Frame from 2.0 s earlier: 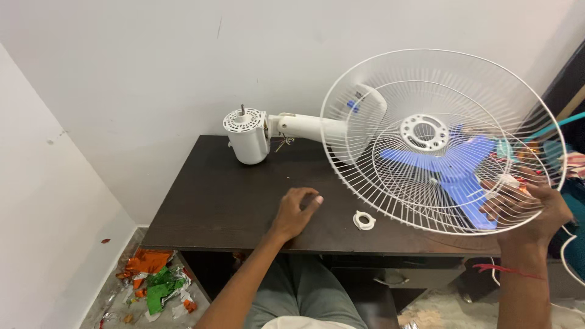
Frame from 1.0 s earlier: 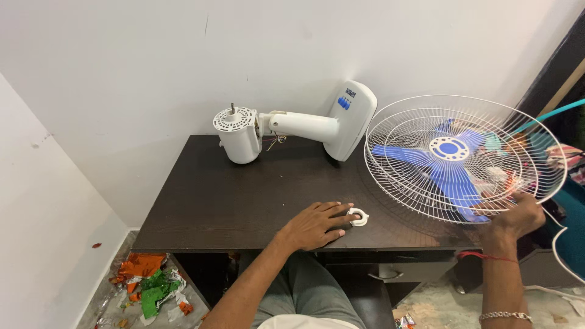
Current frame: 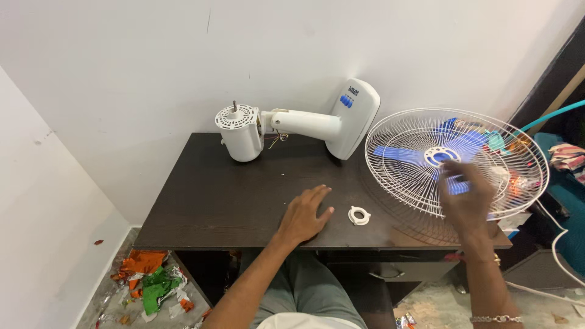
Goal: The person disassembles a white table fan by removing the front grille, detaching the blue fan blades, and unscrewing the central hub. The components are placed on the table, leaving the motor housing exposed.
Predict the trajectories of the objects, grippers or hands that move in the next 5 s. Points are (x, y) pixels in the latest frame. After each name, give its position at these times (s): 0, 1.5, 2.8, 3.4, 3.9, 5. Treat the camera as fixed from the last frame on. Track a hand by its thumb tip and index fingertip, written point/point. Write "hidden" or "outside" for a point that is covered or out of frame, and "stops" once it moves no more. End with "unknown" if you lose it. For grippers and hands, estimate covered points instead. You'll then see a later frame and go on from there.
white plastic ring nut: (359, 216) (435, 173) hidden (399, 185) stops
white fan body with motor and base: (303, 123) (303, 123) (294, 123) (295, 137) (286, 157) (275, 155)
left hand: (331, 211)/(328, 188) (264, 190)/(251, 179) (244, 149)/(230, 114) (241, 163)/(218, 125) (227, 193)/(202, 153) (233, 201)/(215, 168)
right hand: (439, 173)/(443, 162) (433, 181)/(441, 158) (356, 129)/(376, 93) (362, 127)/(377, 117) (355, 165)/(372, 149) (343, 151)/(356, 144)

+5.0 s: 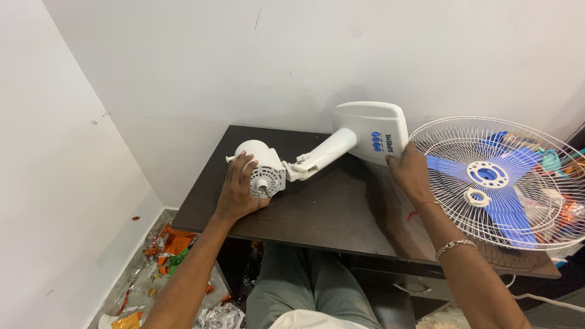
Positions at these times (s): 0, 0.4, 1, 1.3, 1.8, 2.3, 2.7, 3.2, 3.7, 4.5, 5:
thin blue screwdriver: hidden hidden hidden hidden hidden hidden hidden hidden hidden (378, 189) (368, 177)
left hand: (270, 196)/(257, 163) (268, 196)/(257, 159) (267, 195)/(258, 160) (265, 193)/(257, 159) (257, 191)/(245, 156) (254, 191)/(239, 155) stops
right hand: (387, 157)/(402, 150) (391, 157)/(396, 152) (375, 168)/(394, 146) (384, 180)/(397, 157) (419, 243)/(423, 243) (410, 272)/(418, 265) (406, 265)/(414, 256) (379, 261)/(387, 255) (385, 275)/(391, 272) (382, 194)/(379, 201) (370, 182)/(366, 190)

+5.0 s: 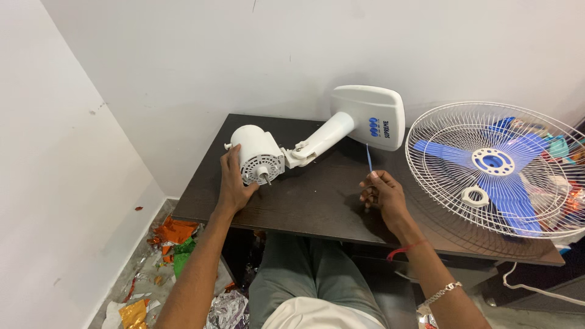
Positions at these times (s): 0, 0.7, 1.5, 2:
white fan body with motor and base: (321, 140) (333, 138) stops
thin blue screwdriver: (370, 168) (373, 180) (356, 186) (336, 180)
left hand: (256, 184)/(238, 144) (274, 189)/(257, 150) (277, 190)/(258, 151) (274, 190)/(236, 143)
right hand: (373, 173)/(368, 181) (383, 181)/(384, 186) (353, 188)/(349, 180) (333, 180)/(331, 179)

